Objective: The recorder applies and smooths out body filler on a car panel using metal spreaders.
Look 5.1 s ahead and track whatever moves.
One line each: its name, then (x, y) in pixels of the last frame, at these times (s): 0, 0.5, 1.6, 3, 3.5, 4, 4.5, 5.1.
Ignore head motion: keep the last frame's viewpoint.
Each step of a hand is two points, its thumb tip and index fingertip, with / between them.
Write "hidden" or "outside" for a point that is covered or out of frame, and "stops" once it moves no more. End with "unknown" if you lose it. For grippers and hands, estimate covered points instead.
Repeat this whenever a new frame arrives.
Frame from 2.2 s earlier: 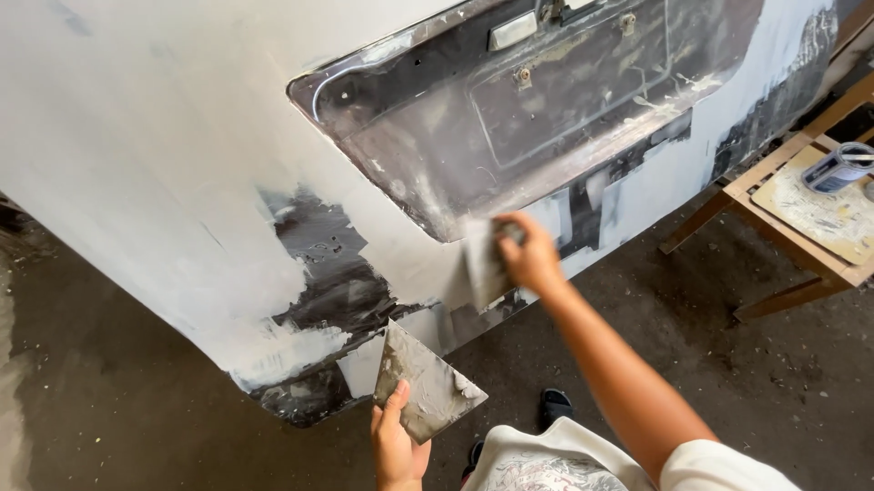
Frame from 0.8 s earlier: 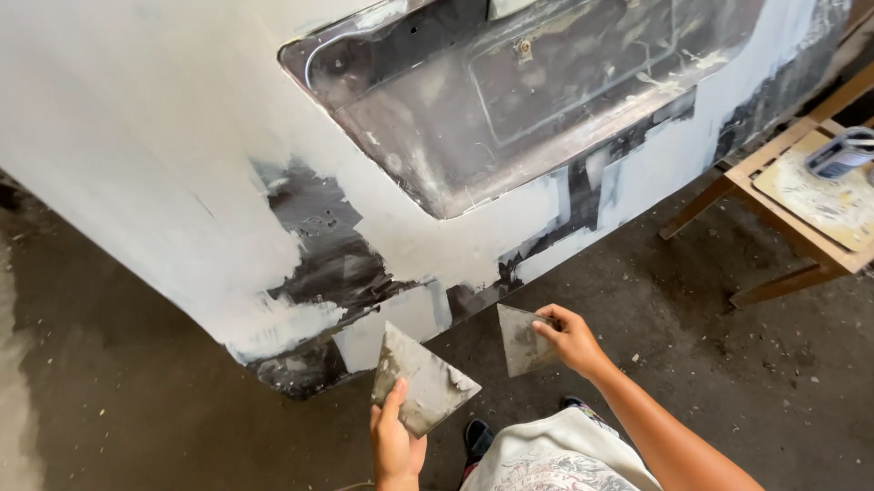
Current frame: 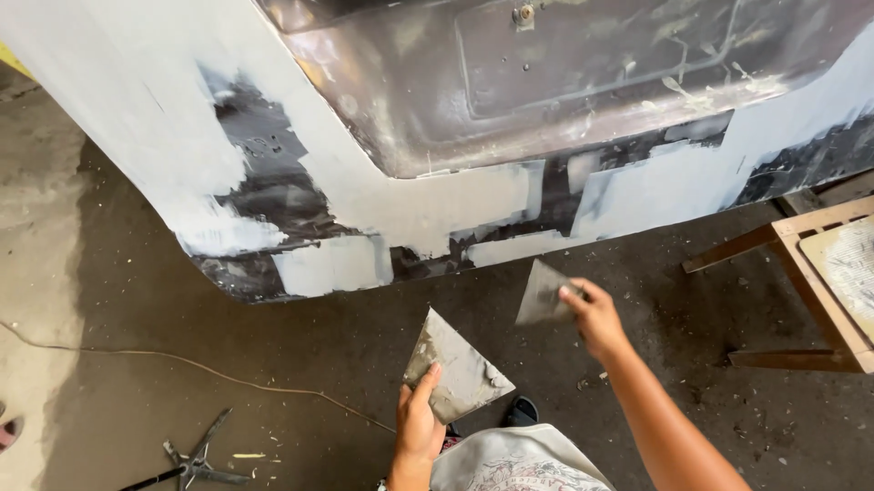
metal spreader with filler lumps: (453, 368) (449, 364) (425, 348) (525, 310) (568, 289) (567, 269) (591, 240) (616, 216)
smeared gray metal spreader: (545, 295) (523, 249) (576, 258) (610, 228) (670, 193) (718, 179) (733, 158) (718, 148)
left hand: (429, 369)/(437, 357) (424, 370)/(432, 359) (404, 347)/(415, 333) (505, 303)/(510, 290) (554, 282)/(556, 270) (551, 263)/(555, 254) (575, 231)/(582, 225) (601, 207)/(605, 200)
right hand: (561, 289)/(554, 287) (534, 247)/(535, 237) (579, 253)/(591, 253) (614, 226)/(639, 218) (682, 189)/(700, 176) (724, 171)/(743, 158) (740, 147)/(755, 137) (737, 135)/(748, 124)

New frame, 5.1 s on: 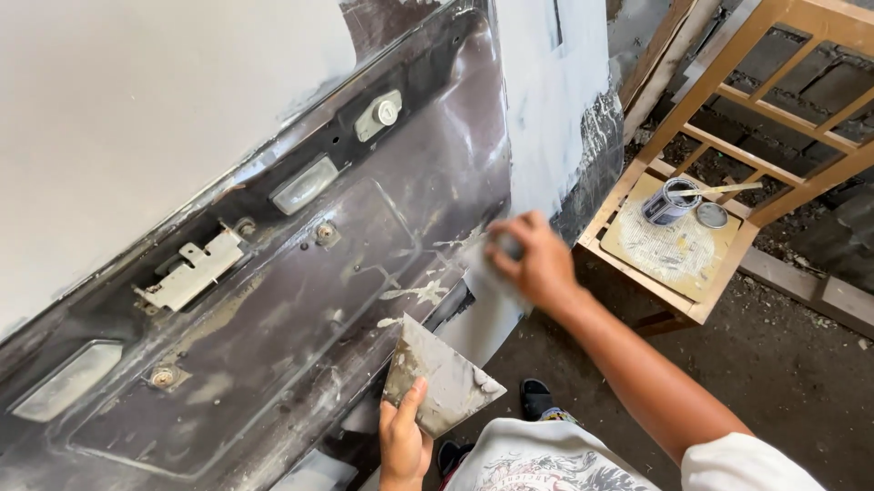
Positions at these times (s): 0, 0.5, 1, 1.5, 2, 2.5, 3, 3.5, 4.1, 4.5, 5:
metal spreader with filler lumps: (437, 378) (437, 375) (444, 381) (446, 383) (445, 388) (449, 388) (448, 388) (443, 379) (447, 335) (443, 325) (447, 323)
smeared gray metal spreader: (489, 262) (513, 244) (501, 253) (490, 263) (520, 235) (513, 240) (492, 253) (503, 243) (488, 260) (478, 274) (488, 269)
left hand: (417, 383)/(421, 359) (417, 386)/(418, 361) (423, 387)/(426, 363) (423, 387)/(428, 363) (423, 394)/(425, 368) (426, 393)/(432, 372) (426, 396)/(428, 371) (425, 385)/(432, 365) (444, 340)/(442, 331) (442, 333)/(442, 325) (442, 326)/(443, 316)
right hand: (497, 244)/(500, 229) (500, 248)/(505, 230) (496, 250)/(499, 233) (496, 242)/(502, 224) (514, 224)/(523, 212) (505, 235)/(514, 220) (499, 237)/(505, 219) (502, 228)/(510, 211) (491, 245)/(500, 227) (480, 263)/(485, 243) (491, 255)/(496, 238)

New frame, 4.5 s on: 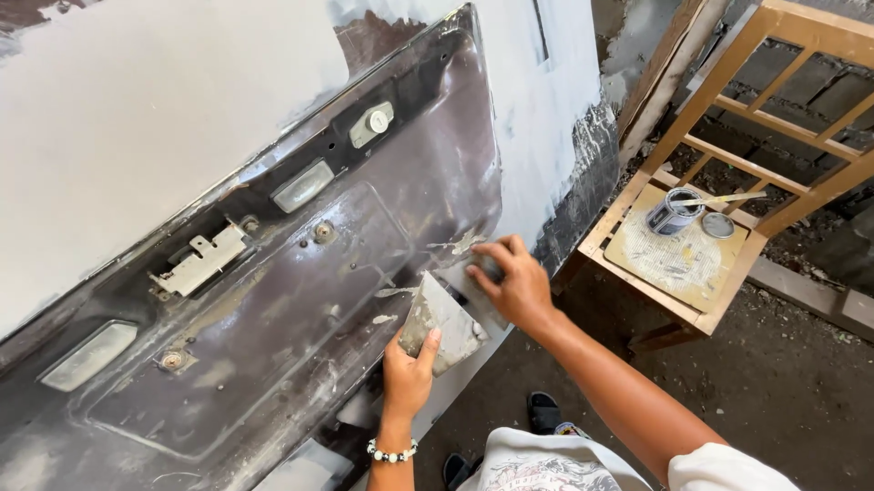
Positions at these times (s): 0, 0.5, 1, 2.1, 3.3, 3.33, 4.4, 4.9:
metal spreader with filler lumps: (438, 325) (441, 322) (448, 267) (490, 232) (487, 202) (487, 200) (476, 217) (472, 231)
smeared gray metal spreader: (474, 277) (483, 272) (510, 208) (526, 9) (513, 41) (512, 56) (510, 115) (515, 149)
left hand: (437, 331)/(438, 325) (436, 324)/(438, 316) (443, 273)/(444, 265) (486, 234)/(485, 229) (483, 208)/(482, 204) (483, 206)/(481, 202) (472, 223)/(475, 219) (465, 237)/(466, 230)
right hand: (475, 266)/(480, 247) (486, 258)/(492, 242) (512, 204)/(520, 186) (521, 10)/outside (509, 61)/(510, 28) (509, 63)/(510, 31) (506, 115)/(510, 85) (512, 144)/(518, 117)

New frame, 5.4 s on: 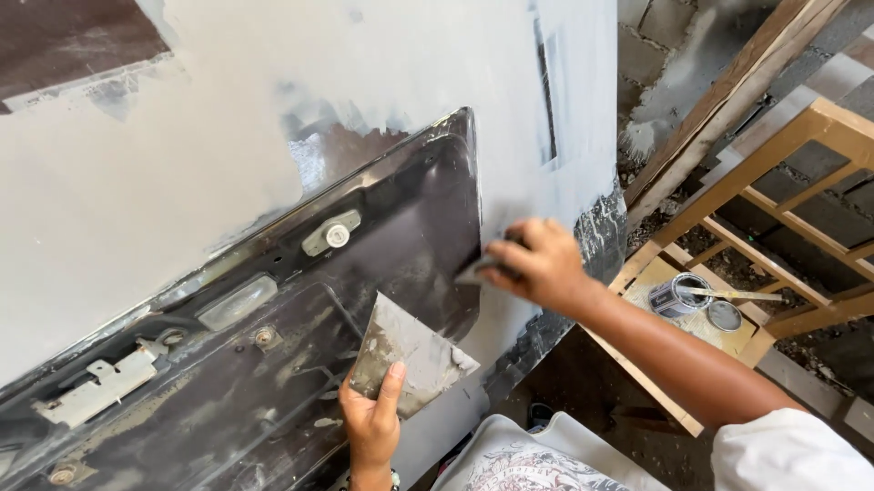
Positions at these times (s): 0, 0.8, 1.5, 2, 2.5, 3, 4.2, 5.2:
metal spreader with filler lumps: (407, 356) (394, 364) (394, 364) (425, 350) (472, 331) (459, 328) (462, 296) (465, 292)
smeared gray metal spreader: (482, 267) (475, 296) (494, 291) (532, 310) (550, 224) (629, 159) (561, 176) (569, 134)
left hand: (395, 365)/(400, 354) (383, 374)/(389, 361) (380, 373)/(385, 357) (412, 358)/(418, 342) (459, 339)/(465, 330) (447, 334)/(451, 321) (454, 304)/(456, 292) (456, 296)/(458, 286)
right hand: (486, 260)/(498, 234) (481, 293)/(489, 269) (481, 304)/(495, 283) (545, 294)/(554, 268) (586, 211)/(596, 223) (612, 186)/(587, 166) (549, 198)/(517, 201) (563, 156)/(536, 163)

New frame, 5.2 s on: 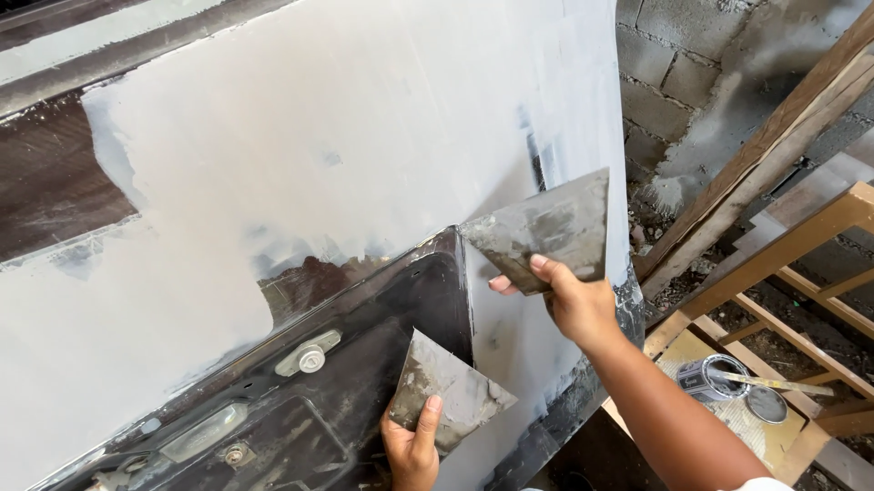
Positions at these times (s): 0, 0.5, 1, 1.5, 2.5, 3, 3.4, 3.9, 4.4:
metal spreader with filler lumps: (444, 393) (442, 391) (441, 389) (442, 390) (444, 391) (447, 389) (444, 393) (446, 363) (442, 370)
smeared gray metal spreader: (546, 235) (547, 259) (547, 262) (541, 211) (518, 199) (510, 210) (527, 205) (520, 217) (504, 231)
left hand: (433, 399)/(437, 384) (432, 399)/(435, 384) (434, 397)/(436, 383) (431, 396)/(436, 383) (432, 396)/(437, 381) (440, 397)/(444, 383) (434, 397)/(437, 382) (435, 376)/(438, 359) (436, 380)/(439, 365)
right hand: (541, 258)/(513, 262) (538, 289)/(506, 295) (541, 285)/(515, 288) (539, 237)/(516, 230) (521, 226)/(502, 215) (525, 233)/(505, 226) (522, 238)/(502, 234) (515, 249)/(494, 243) (510, 255)/(494, 247)

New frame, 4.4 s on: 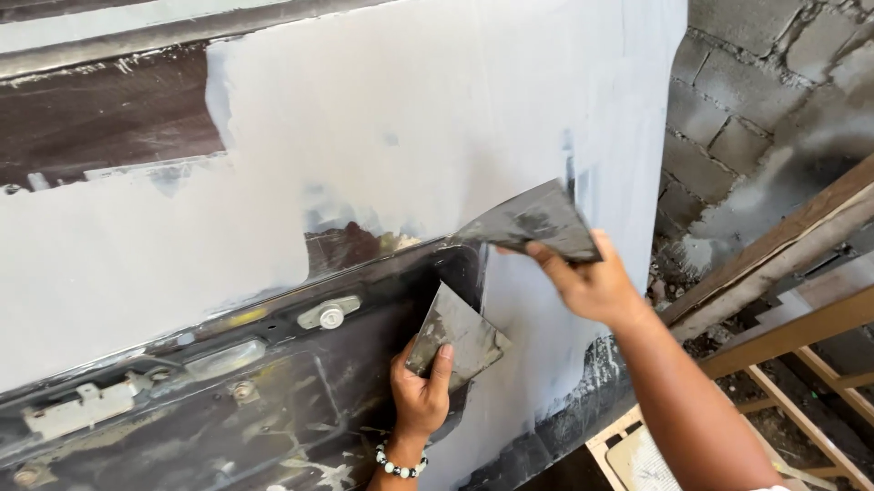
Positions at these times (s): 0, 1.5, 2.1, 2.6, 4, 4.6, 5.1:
metal spreader with filler lumps: (455, 340) (455, 335) (595, 393) (697, 409) (668, 399) stops
smeared gray metal spreader: (535, 225) (605, 301) (735, 489) outside (686, 450) (690, 463) (698, 468)
left hand: (448, 346)/(453, 336) (443, 341)/(450, 333) (583, 389)/(586, 385) (691, 403)/(686, 404) (670, 403)/(664, 402) stops
right hand: (536, 246)/(524, 237) (592, 330)/(585, 311) outside outside (695, 454)/(690, 458) (698, 465)/(687, 467) (706, 468)/(696, 472)

